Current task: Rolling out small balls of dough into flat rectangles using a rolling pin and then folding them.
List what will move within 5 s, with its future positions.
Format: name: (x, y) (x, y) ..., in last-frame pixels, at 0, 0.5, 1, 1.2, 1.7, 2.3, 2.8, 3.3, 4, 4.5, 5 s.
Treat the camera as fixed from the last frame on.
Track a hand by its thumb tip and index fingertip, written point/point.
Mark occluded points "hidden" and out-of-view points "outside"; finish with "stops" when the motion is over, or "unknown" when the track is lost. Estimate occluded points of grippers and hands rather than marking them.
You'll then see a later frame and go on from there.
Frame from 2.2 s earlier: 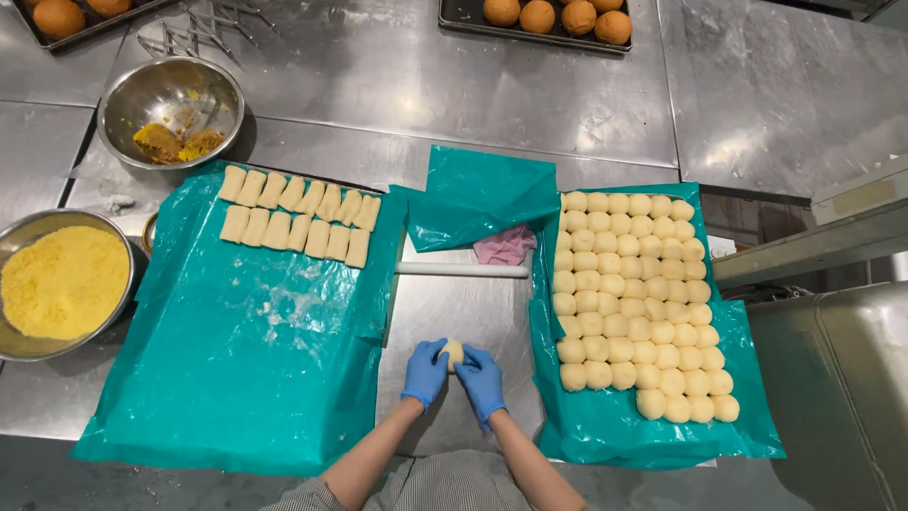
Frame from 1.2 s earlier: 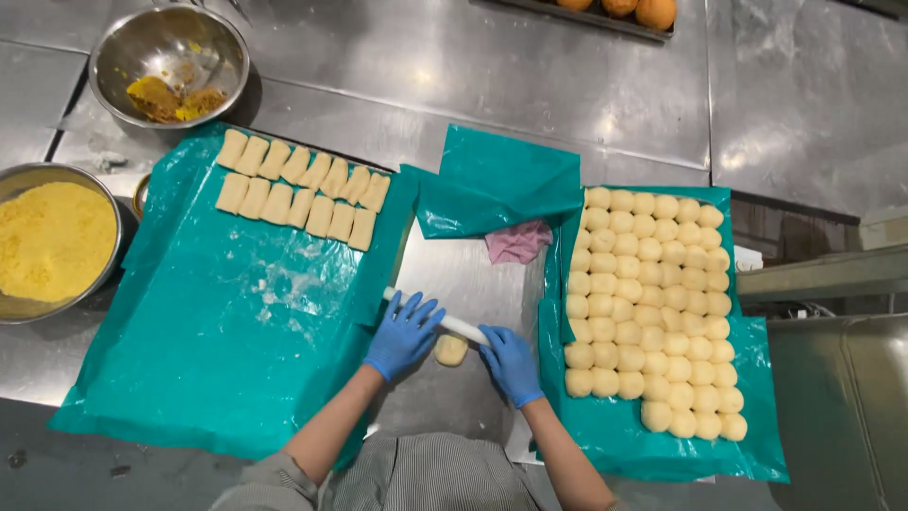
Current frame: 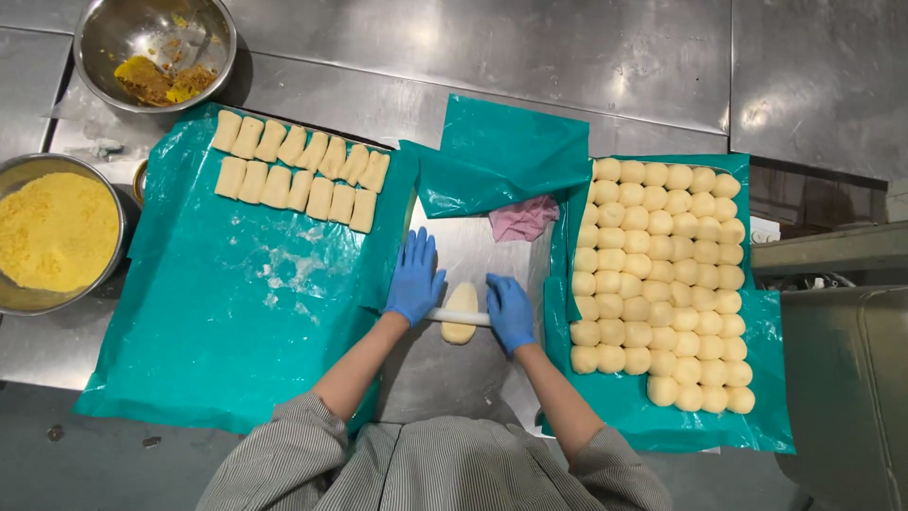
white rolling pin: (457, 317) (450, 347) (504, 346) (542, 340) (538, 366) stops
piece of dough: (460, 312) (460, 312) (463, 333) (462, 342) (460, 339) (465, 348) (463, 343) (461, 347) (461, 338) stops
left hand: (444, 272)/(431, 237) (434, 334)/(421, 297) (464, 326)/(457, 292) (481, 311)/(474, 279) (470, 322)/(470, 291) (455, 351)/(462, 322) (456, 371)/(459, 326) (460, 385)/(450, 321) (462, 374)/(454, 307) (454, 356)/(456, 317) (455, 354)/(457, 324)
right hand: (489, 294)/(489, 278) (470, 353)/(487, 321) (505, 383)/(515, 375) (534, 369)/(552, 359) (520, 307)/(526, 304) (485, 344)/(488, 321) (471, 361)/(480, 328) (455, 381)/(479, 333) (461, 358)/(484, 313) (460, 351)/(468, 323) (464, 353)/(468, 329)

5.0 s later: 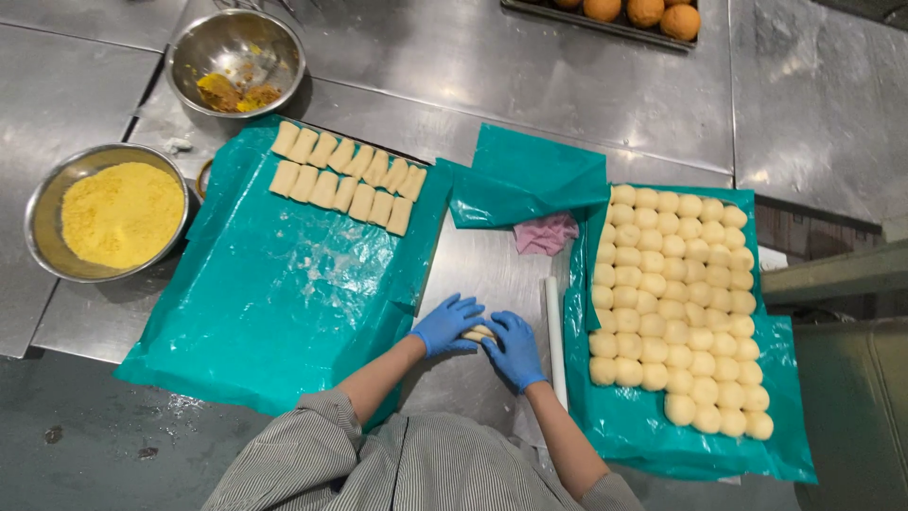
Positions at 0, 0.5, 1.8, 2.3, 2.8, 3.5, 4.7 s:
piece of dough: (478, 334) (467, 345) (281, 158) (276, 148) (279, 155) stops
left hand: (475, 342)/(479, 314) (464, 320)/(464, 299) (286, 151)/(274, 149) (281, 148)/(266, 145) (316, 142)/(300, 135) (482, 345)/(484, 330) (504, 327)/(498, 311)
right hand: (484, 340)/(490, 318) (485, 348)/(479, 334) unknown

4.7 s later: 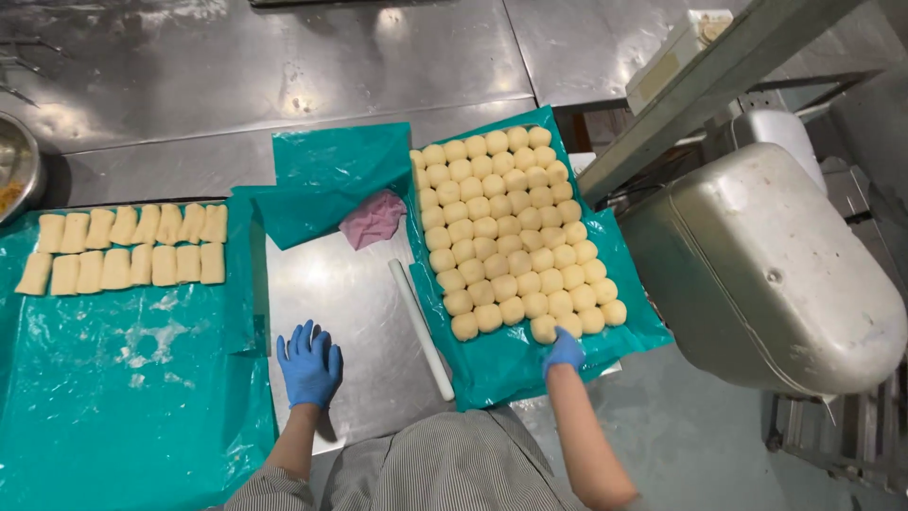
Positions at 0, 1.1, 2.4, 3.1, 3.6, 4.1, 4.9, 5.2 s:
white rolling pin: (421, 329) (421, 329) (403, 327) (353, 315) (327, 350) (313, 294) (332, 356) (327, 356)
piece of dough: (543, 329) (363, 348) (345, 362) (323, 353) (318, 342) stops
left hand: (336, 345)/(326, 331) (339, 346)/(334, 338) (346, 370)/(343, 354) (321, 354)/(314, 322) (307, 354)/(296, 325) (300, 264)/(287, 240) (310, 327)/(290, 298) (307, 354)/(282, 325)
right hand: (563, 323)/(563, 331) (393, 322)/(407, 302) (392, 347)/(402, 322) (373, 347)/(377, 325) (351, 355)/(354, 326) (337, 302)/(331, 282) (358, 322)/(364, 290) (357, 358)/(367, 326)

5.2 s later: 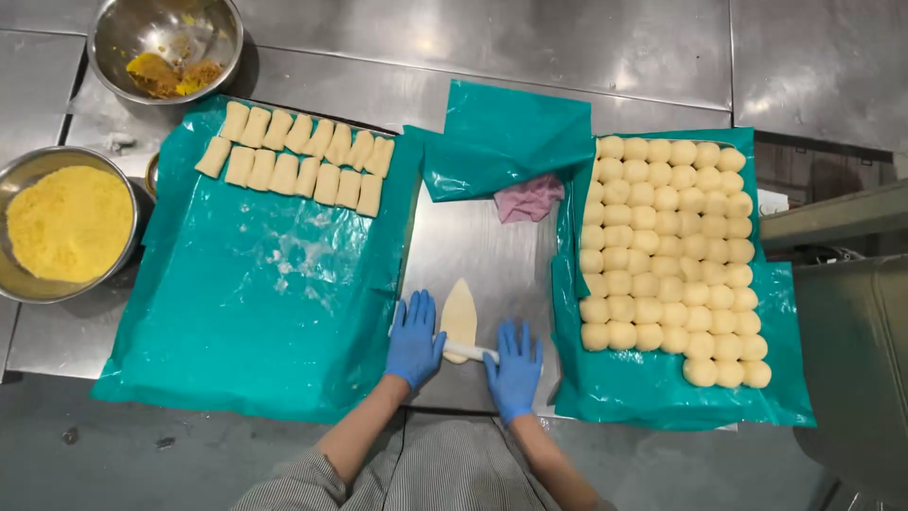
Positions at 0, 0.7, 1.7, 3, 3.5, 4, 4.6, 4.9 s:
white rolling pin: (464, 349) (465, 336) (460, 370) (556, 332) stops
piece of dough: (458, 321) (458, 321) (458, 321) (458, 380) (455, 380) (451, 380) (453, 362) (453, 360)
left hand: (444, 340)/(427, 304) (440, 329)/(436, 294) (434, 348)/(422, 314) (463, 367)/(468, 339) (452, 366)/(458, 336) (447, 368)/(455, 340) (450, 401)/(441, 335) (450, 380)/(434, 323)
right hand: (487, 358)/(505, 329) (488, 334)/(503, 306) (481, 371)/(499, 336) (471, 355)/(474, 326) (467, 355)/(471, 326) (468, 361)/(464, 343) (450, 387)/(477, 342) (454, 375)/(481, 335)

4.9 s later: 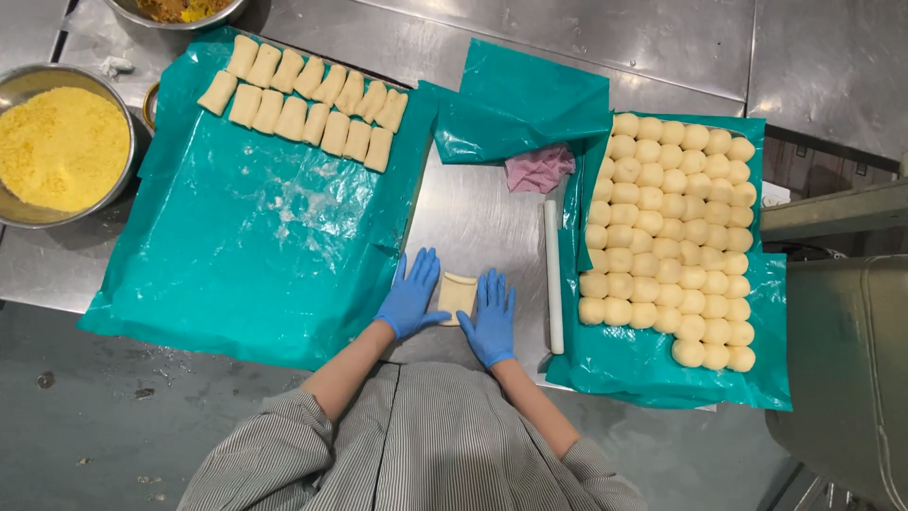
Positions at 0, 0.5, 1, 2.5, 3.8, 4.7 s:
piece of dough: (455, 299) (456, 296) (459, 301) (441, 289) (374, 180) (366, 188)
piece of dough: (688, 352) (688, 352) (688, 352) (688, 352) (688, 352) (676, 330)
left hand: (451, 319)/(438, 262) (456, 315)/(448, 264) (457, 307)/(452, 270) (433, 291)/(433, 279) (378, 181)/(363, 181) (509, 268)/(508, 266)
right hand: (455, 315)/(484, 278) (460, 308)/(484, 269) (465, 308)/(472, 284) (436, 298)/(441, 280) (479, 279)/(482, 264) (707, 328)/(697, 328)

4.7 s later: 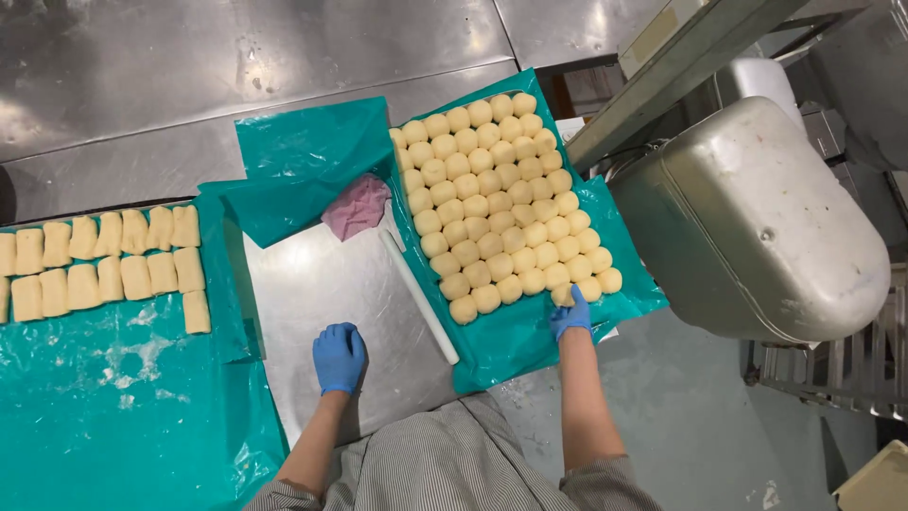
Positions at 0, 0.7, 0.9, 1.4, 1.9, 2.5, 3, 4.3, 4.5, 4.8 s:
white rolling pin: (420, 298) (420, 298) (420, 298) (407, 311) (334, 346) (304, 289) (316, 326) (304, 300) (304, 282) (292, 247)
piece of dough: (563, 295) (341, 360) (332, 363) (330, 350) (328, 338) (328, 338) (328, 338) (328, 338) (328, 338) (332, 359)
left hand: (355, 332)/(353, 330) (337, 363)/(333, 344) (328, 362)/(318, 349) (356, 354)/(350, 333) (294, 365)/(283, 338) (269, 257)/(253, 230) (283, 297)/(263, 266) (288, 288)/(268, 261) (289, 274)/(278, 256) (318, 323)/(309, 294)
right hand: (573, 287)/(568, 290) (350, 360)/(363, 334) (339, 364)/(346, 349) (399, 350)/(412, 328) (344, 350)/(339, 328) (309, 280)/(296, 243) (328, 293)/(321, 283) (323, 274)/(323, 244) (323, 259)/(317, 245) (322, 318)/(316, 292)

